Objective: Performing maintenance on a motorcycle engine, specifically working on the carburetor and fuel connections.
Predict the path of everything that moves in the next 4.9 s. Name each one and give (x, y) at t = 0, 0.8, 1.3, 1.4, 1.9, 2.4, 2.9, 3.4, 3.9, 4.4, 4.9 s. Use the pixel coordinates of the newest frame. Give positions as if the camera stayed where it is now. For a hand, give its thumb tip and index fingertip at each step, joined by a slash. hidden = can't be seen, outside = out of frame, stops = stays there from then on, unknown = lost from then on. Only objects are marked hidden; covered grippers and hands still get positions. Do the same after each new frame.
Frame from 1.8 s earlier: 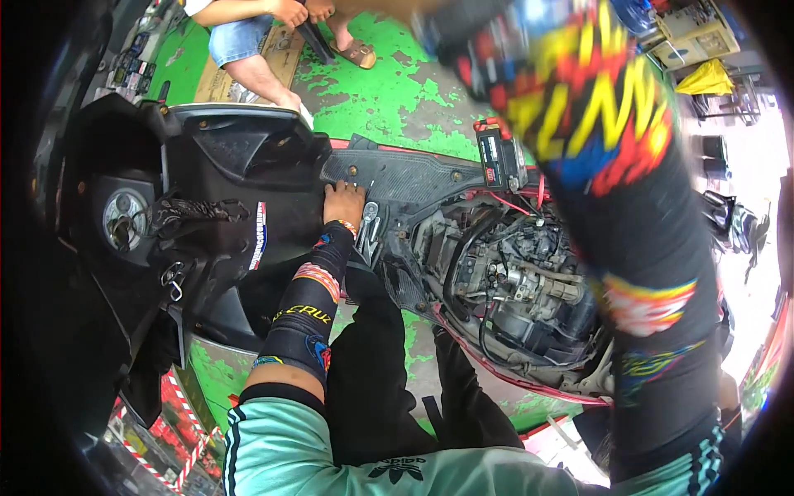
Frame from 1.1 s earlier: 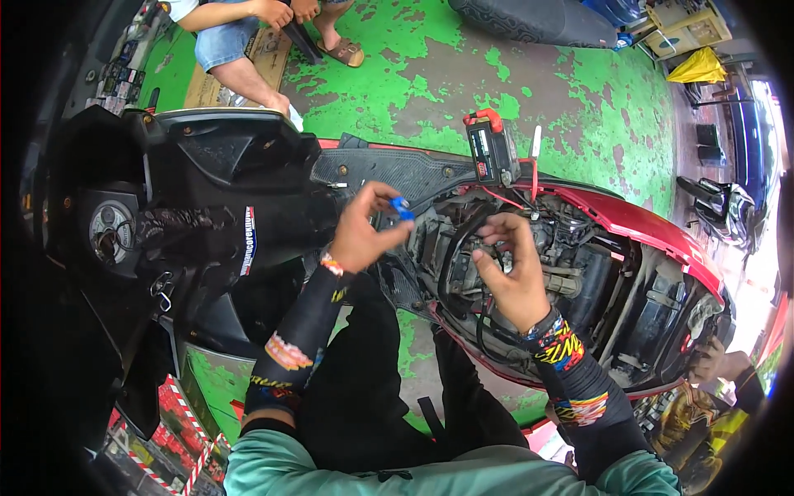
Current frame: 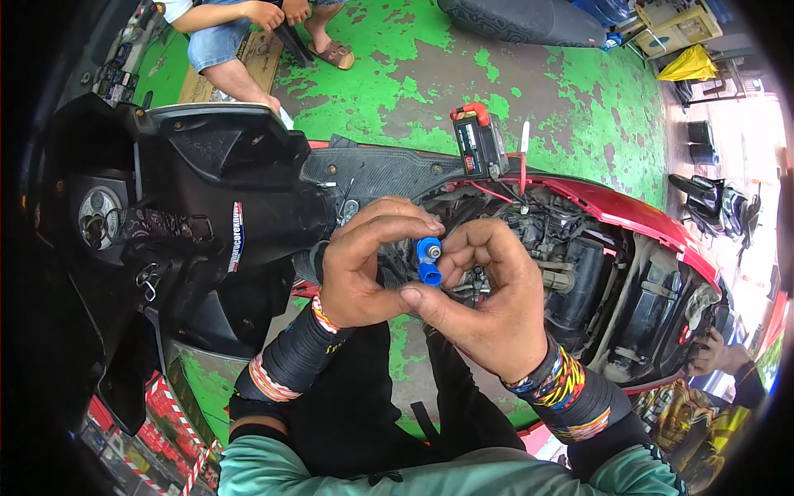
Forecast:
blue fuel injector: (429, 258) (444, 259) (447, 260) (448, 260) (448, 262) (446, 264) (441, 267) (440, 266) (448, 268) (459, 266) (456, 271)
left hand: (437, 298)/(432, 231) (447, 275)/(446, 239) (451, 273)/(446, 240) (452, 274)/(447, 240) (454, 275)/(449, 241) (452, 281)/(447, 245) (446, 282)/(441, 246) (443, 284)/(446, 243) (454, 295)/(451, 245) (447, 284)/(439, 265) (444, 287)/(437, 266)
right hand: (405, 294)/(447, 250) (468, 257)/(435, 256) (469, 260)/(431, 254) (470, 260)/(430, 253) (473, 260)/(435, 253) (473, 262)/(432, 254) (469, 265)/(428, 256) (470, 261)/(442, 259) (470, 272)/(464, 266) (470, 282)/(472, 266) (468, 297)/(472, 272)

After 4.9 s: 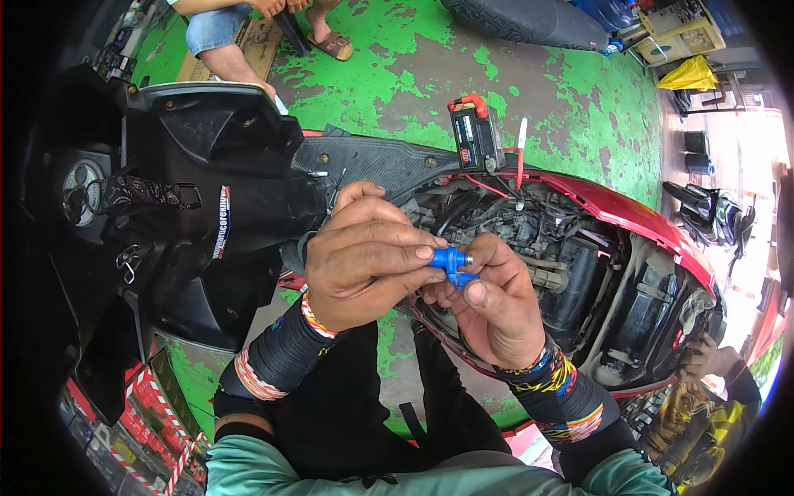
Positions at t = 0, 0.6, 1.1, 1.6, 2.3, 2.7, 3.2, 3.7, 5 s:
blue fuel injector: (450, 262) (382, 213) (369, 245) (362, 226) stops
L-shaped metal socket wrench: hidden hidden hidden (347, 219) (347, 219) (347, 219) (347, 219) (394, 213) hidden
left hand: (437, 279)/(430, 256) (373, 220)/(379, 199) (363, 246)/(365, 236) (338, 237)/(333, 231) (354, 256)/(348, 249) (351, 249)/(347, 238) (353, 236)/(346, 232) (394, 223)/(386, 218) (470, 256)/(484, 250)
right hand: (462, 289)/(466, 263) (509, 237)/(508, 225) (484, 290)/(493, 280) (444, 382)/(446, 369) (453, 382)/(455, 371) (440, 369)/(458, 338) (439, 363)/(459, 332) (472, 268)/(492, 282) (467, 276)/(478, 286)

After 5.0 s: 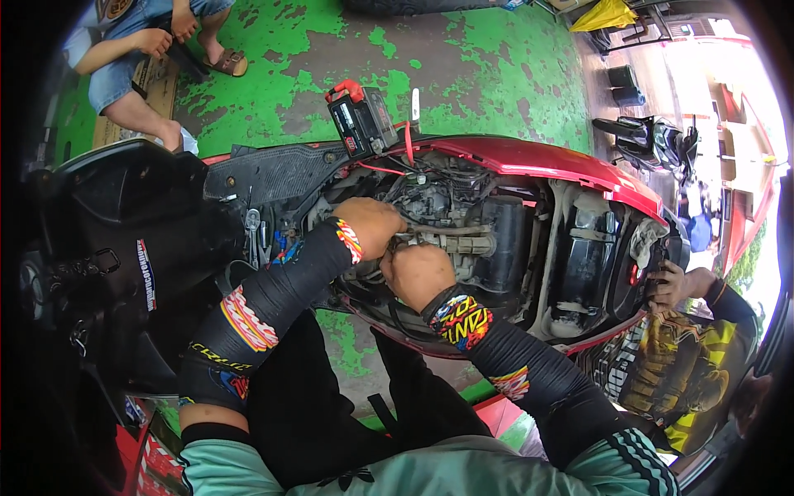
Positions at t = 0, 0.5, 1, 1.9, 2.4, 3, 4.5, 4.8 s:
L-shaped metal socket wrench: hidden (395, 211) (361, 205) (412, 251) (400, 247) (399, 240) (384, 229) (428, 227)
left hand: (384, 241)/(399, 232) (386, 210)/(398, 190) (365, 230)/(373, 212) (367, 243)/(376, 234) (379, 256)/(377, 236) (380, 253)/(379, 233) stops
right hand: (387, 262)/(402, 269) (398, 221)/(417, 229) (426, 214)/(417, 214) (434, 261)/(440, 257) (415, 256)/(428, 255) (403, 250)/(418, 251) (401, 243)/(401, 219) (411, 246)/(414, 236)

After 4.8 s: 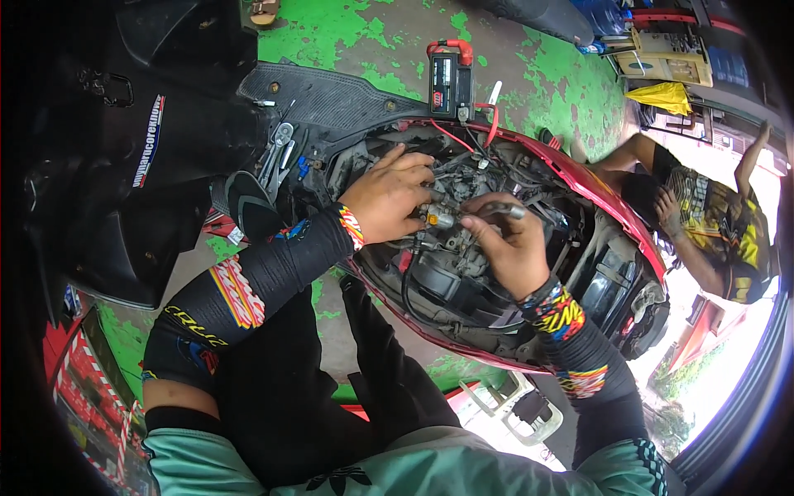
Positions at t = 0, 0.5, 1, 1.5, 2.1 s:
L-shaped metal socket wrench: (496, 210) (455, 228) (442, 215) (422, 248) (434, 216)
right hand: (465, 222)/(470, 213) (437, 228)/(437, 213) (420, 223)/(434, 199) (419, 255)/(410, 233) (424, 230)/(428, 211)

